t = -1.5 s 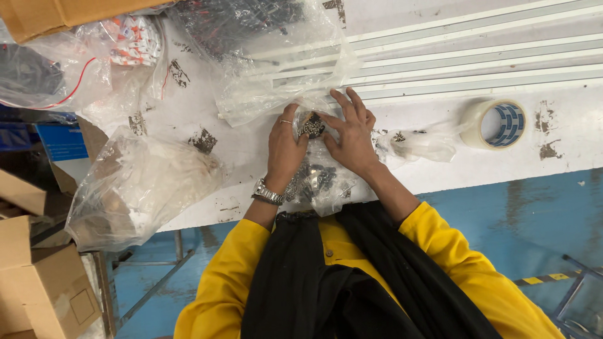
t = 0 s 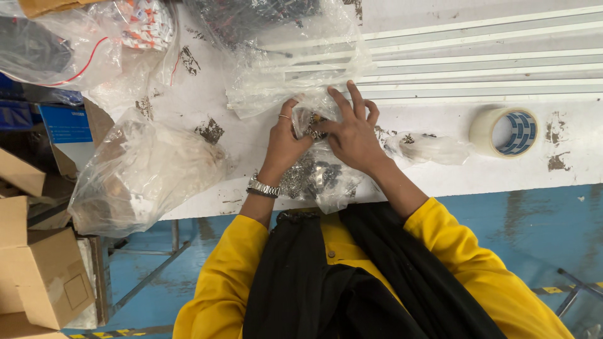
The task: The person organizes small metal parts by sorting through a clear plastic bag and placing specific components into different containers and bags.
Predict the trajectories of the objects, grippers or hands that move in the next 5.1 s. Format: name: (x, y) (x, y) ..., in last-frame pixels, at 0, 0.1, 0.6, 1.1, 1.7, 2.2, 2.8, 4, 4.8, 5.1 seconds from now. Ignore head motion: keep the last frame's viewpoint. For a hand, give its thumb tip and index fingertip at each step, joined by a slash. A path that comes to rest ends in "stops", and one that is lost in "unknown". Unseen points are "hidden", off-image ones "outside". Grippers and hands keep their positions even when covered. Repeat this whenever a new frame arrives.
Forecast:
small flat black metal piece: hidden hidden hidden hidden hidden (390, 124) (402, 138) (426, 133) stops
left hand: (312, 135)/(299, 96) (313, 135)/(300, 97) (313, 131)/(304, 97) (310, 131)/(301, 94) (310, 131)/(301, 96) (309, 131)/(299, 95) (304, 130)/(296, 98) (313, 151)/(302, 115) (319, 147)/(307, 112) (322, 149)/(306, 113)
right hand: (333, 136)/(317, 132) (334, 138)/(322, 136) (343, 131)/(337, 126) (328, 134)/(322, 129) (320, 129)/(318, 127) (390, 118)/(388, 115) (401, 131)/(399, 122) (336, 145)/(339, 132) (333, 151)/(328, 125) (342, 149)/(329, 143)

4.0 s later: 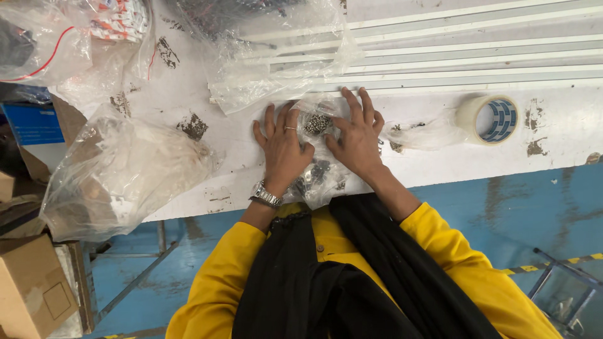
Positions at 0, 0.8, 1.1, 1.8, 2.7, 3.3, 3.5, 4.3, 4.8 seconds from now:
clear plastic bag of small metal parts: (318, 156) (317, 156) (319, 156) (320, 155) (317, 156) (321, 154) (321, 152) (329, 153) (332, 153)
left hand: (306, 146)/(294, 110) (312, 142)/(299, 106) (315, 143)/(298, 108) (318, 145)/(300, 109) (303, 117)/(297, 110) (313, 124)/(309, 118) (314, 125)/(310, 113) (320, 128)/(319, 115) (324, 131)/(325, 116)
right hand: (329, 139)/(332, 126) (326, 146)/(321, 119) (335, 143)/(322, 137) (337, 143)/(327, 143) (336, 139)/(319, 136) (337, 119)/(341, 108) (343, 118)/(344, 102) (341, 118)/(339, 87) (356, 118)/(351, 110)

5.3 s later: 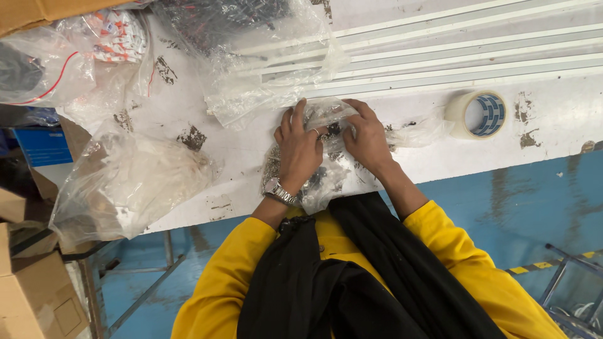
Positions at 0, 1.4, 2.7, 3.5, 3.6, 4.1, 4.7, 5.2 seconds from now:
clear plastic bag of small metal parts: (329, 156) (334, 162) (333, 168) (336, 167) (337, 167) (337, 169) (337, 172) (338, 174)
left hand: (319, 143)/(325, 133) (318, 142)/(319, 139) stops
right hand: (348, 129)/(344, 122) (342, 138)/(350, 137) (337, 134)/(338, 129) (337, 140)/(341, 139) (338, 142)/(340, 138) (336, 130)/(340, 132) stops

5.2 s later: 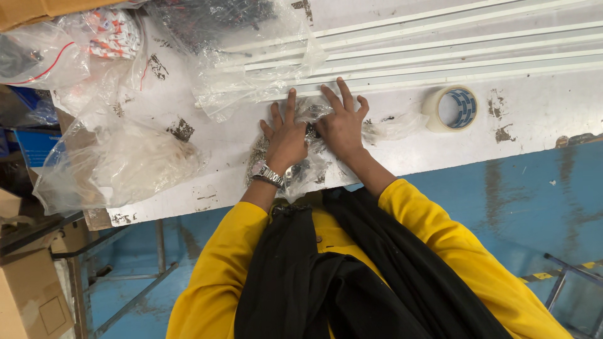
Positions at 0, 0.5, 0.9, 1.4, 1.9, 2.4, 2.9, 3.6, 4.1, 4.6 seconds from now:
clear plastic bag of small metal parts: (312, 154) (309, 154) (310, 151) (313, 150) (319, 151) (285, 153) stops
left hand: (304, 147)/(303, 135) (302, 143)/(301, 129) (308, 143)/(309, 122) (314, 141)/(314, 133) (309, 139)/(306, 142) (257, 121)/(257, 114) (330, 158)/(331, 154) (336, 146)/(338, 146) (357, 143)/(353, 142) (362, 153)/(363, 144)
right hand: (318, 125)/(326, 129) (315, 126)/(321, 126) (336, 120)/(337, 119) (339, 121)/(331, 115) (337, 135)/(338, 130) (406, 88)/(407, 82) (418, 106)/(418, 109) (427, 104)/(413, 114) (383, 153)/(379, 147) (373, 151)/(371, 143)

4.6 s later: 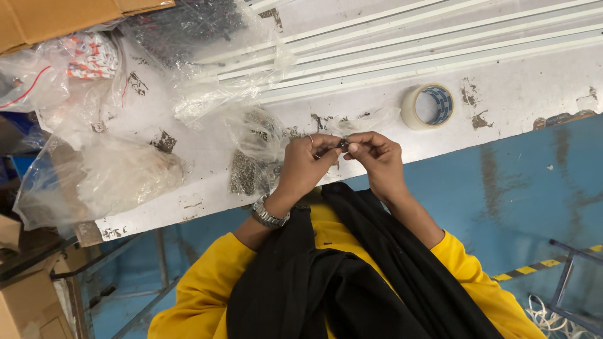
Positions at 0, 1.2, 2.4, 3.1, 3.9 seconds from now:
small flat black metal piece: (343, 144) (340, 160) (340, 156) (335, 155) (329, 154)
left hand: (340, 149)/(341, 141) (332, 163)/(336, 156) (320, 174)/(322, 169) (304, 157)/(306, 156) (326, 159)/(327, 158)
right hand: (352, 147)/(350, 140) (348, 164)/(345, 158) (344, 162)/(339, 149) (336, 128)/(337, 124) (335, 156)/(332, 153)

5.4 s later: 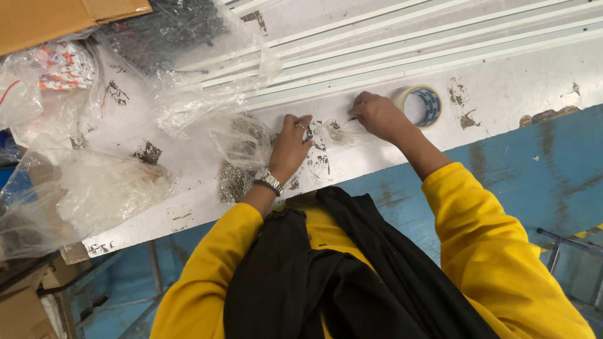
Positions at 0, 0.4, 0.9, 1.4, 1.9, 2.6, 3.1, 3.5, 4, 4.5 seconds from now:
clear plastic bag of small metal parts: (243, 158) (243, 158) (243, 158) (243, 158) (261, 163) (258, 164) (251, 171) (255, 167) (258, 164) (262, 161)
small flat black metal piece: (353, 118) (348, 113) (357, 101) stops
small flat black metal piece: (307, 137) (312, 123) (317, 109) stops
left hand: (313, 143)/(309, 117) (312, 127)/(315, 121) (325, 144)/(330, 133) (237, 163)/(235, 151) (248, 149)/(250, 134) (265, 165)/(261, 131) (287, 170)/(271, 146) (290, 180)/(277, 161) (259, 151)/(262, 143) (252, 152)/(259, 129)
right hand: (357, 117)/(352, 114) (355, 114)/(351, 109) (359, 127)/(352, 115) (354, 138)/(344, 145) (281, 135)/(280, 122) (296, 156)/(282, 132) (296, 153)/(278, 131) (300, 152)/(274, 132) (303, 150)/(279, 130) (299, 145)/(274, 122)

